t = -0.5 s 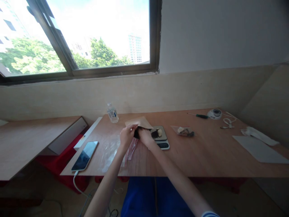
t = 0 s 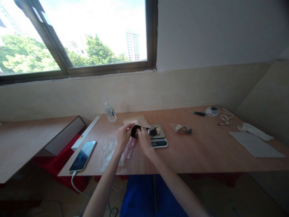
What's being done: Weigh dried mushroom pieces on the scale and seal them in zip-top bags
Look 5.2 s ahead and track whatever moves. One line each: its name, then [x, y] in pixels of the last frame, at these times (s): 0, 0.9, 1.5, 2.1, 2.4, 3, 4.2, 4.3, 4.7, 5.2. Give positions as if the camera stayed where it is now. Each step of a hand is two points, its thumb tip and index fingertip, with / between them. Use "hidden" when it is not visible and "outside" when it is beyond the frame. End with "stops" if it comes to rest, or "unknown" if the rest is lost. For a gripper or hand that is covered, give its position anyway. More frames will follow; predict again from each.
tan dried mushroom slices: [138, 131] [150, 126] stops
left hand: [133, 126]/[134, 124] [129, 123]/[130, 122] [131, 124]/[132, 122] [132, 128]/[134, 126] [131, 127]/[133, 125] [130, 125]/[131, 124] [132, 148]/[133, 147] [132, 147]/[132, 146] [126, 146]/[125, 143] [126, 133]/[125, 130]
right hand: [139, 133]/[136, 130] [150, 127]/[149, 126] [139, 138]/[134, 138] [139, 134]/[137, 134] [137, 136]/[134, 133] [159, 132]/[162, 129] [171, 142]/[168, 141] stops

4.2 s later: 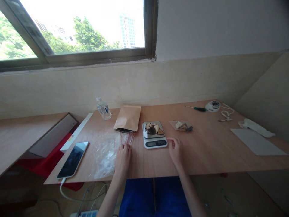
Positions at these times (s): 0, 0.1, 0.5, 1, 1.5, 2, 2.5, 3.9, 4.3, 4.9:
dark round dried mushroom cap: [151, 131] [151, 131] [151, 131] [151, 131] [150, 132] [161, 132] [174, 133] [175, 137] stops
left hand: [129, 148]/[130, 147] [128, 148]/[129, 147] [122, 147]/[121, 143] [121, 133]/[121, 129] [120, 129]/[120, 123] [122, 121]/[123, 120] [122, 120]/[123, 120] [128, 131]/[130, 129] stops
right hand: [170, 141]/[167, 140] [170, 141]/[167, 140] [170, 141]/[167, 140] [169, 142]/[166, 140] [153, 134]/[150, 131] [150, 131]/[150, 132] [175, 134]/[175, 134] [135, 130]/[131, 127] unknown

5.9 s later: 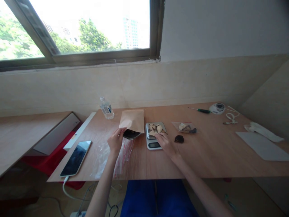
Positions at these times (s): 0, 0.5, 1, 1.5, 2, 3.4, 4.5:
clear zip-top bag with red seal: hidden hidden [123, 150] [139, 148] [138, 157] [143, 146] [140, 146]
left hand: [124, 130]/[125, 129] [120, 133]/[122, 129] [122, 154]/[121, 154] [143, 159]/[143, 158] [129, 155]/[129, 157] [136, 141]/[139, 143] [135, 141]/[136, 143]
right hand: [159, 139]/[153, 135] [151, 167]/[143, 163] [154, 163]/[148, 160] [147, 163]/[145, 156] [157, 160]/[156, 162] [156, 136]/[152, 133] [149, 137]/[150, 133]

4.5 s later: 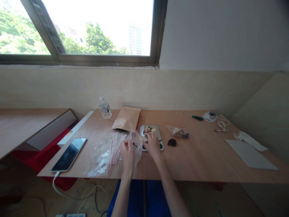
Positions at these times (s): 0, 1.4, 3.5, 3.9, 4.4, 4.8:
clear zip-top bag with red seal: [134, 146] [132, 149] [137, 151] [138, 152] [136, 151] [140, 149]
right hand: [144, 138]/[145, 135] [151, 139]/[151, 137] [154, 133]/[153, 129] [150, 132]/[147, 127] [139, 152]/[136, 157] [143, 151]/[148, 135]

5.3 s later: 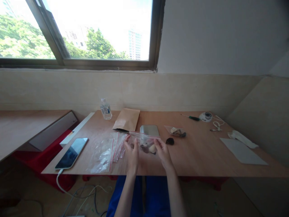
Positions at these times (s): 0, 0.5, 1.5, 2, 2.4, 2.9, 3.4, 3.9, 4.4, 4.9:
clear zip-top bag with red seal: [144, 144] [147, 149] [149, 149] [149, 150] [148, 149] [149, 149] [149, 149] [149, 150] stops
left hand: [135, 139]/[130, 136] [136, 141]/[138, 144] [135, 143]/[136, 142] [135, 144]/[135, 143] [137, 144]/[137, 143] [137, 144]/[137, 144] [138, 145]/[137, 144] [139, 145]/[139, 145] [141, 146]/[141, 146] [141, 147]/[141, 147]
right hand: [155, 139]/[149, 139] [160, 141]/[157, 141] [164, 142]/[160, 141] [164, 142]/[162, 142] [161, 143]/[161, 142] [160, 143]/[160, 143] [160, 143]/[160, 143] [158, 144]/[157, 143] [155, 145]/[153, 144] [154, 145]/[154, 145]

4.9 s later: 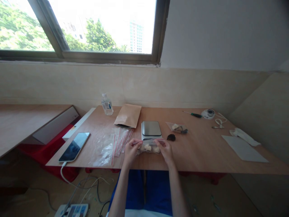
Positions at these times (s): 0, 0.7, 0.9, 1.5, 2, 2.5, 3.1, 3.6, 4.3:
left hand: [142, 142]/[142, 143] [145, 143]/[145, 143] [145, 144]/[145, 142] [145, 143]/[146, 143] [148, 145]/[149, 144] [146, 144]/[147, 143] [146, 144]/[147, 143] [147, 144]/[148, 144] [145, 142]/[146, 142]
right hand: [156, 141]/[155, 140] [154, 142]/[152, 141] [153, 142]/[152, 142] [154, 142]/[154, 142] [151, 144]/[149, 144] [151, 144]/[150, 143] [151, 143]/[151, 144] [150, 144]/[149, 144] [151, 141]/[150, 141]

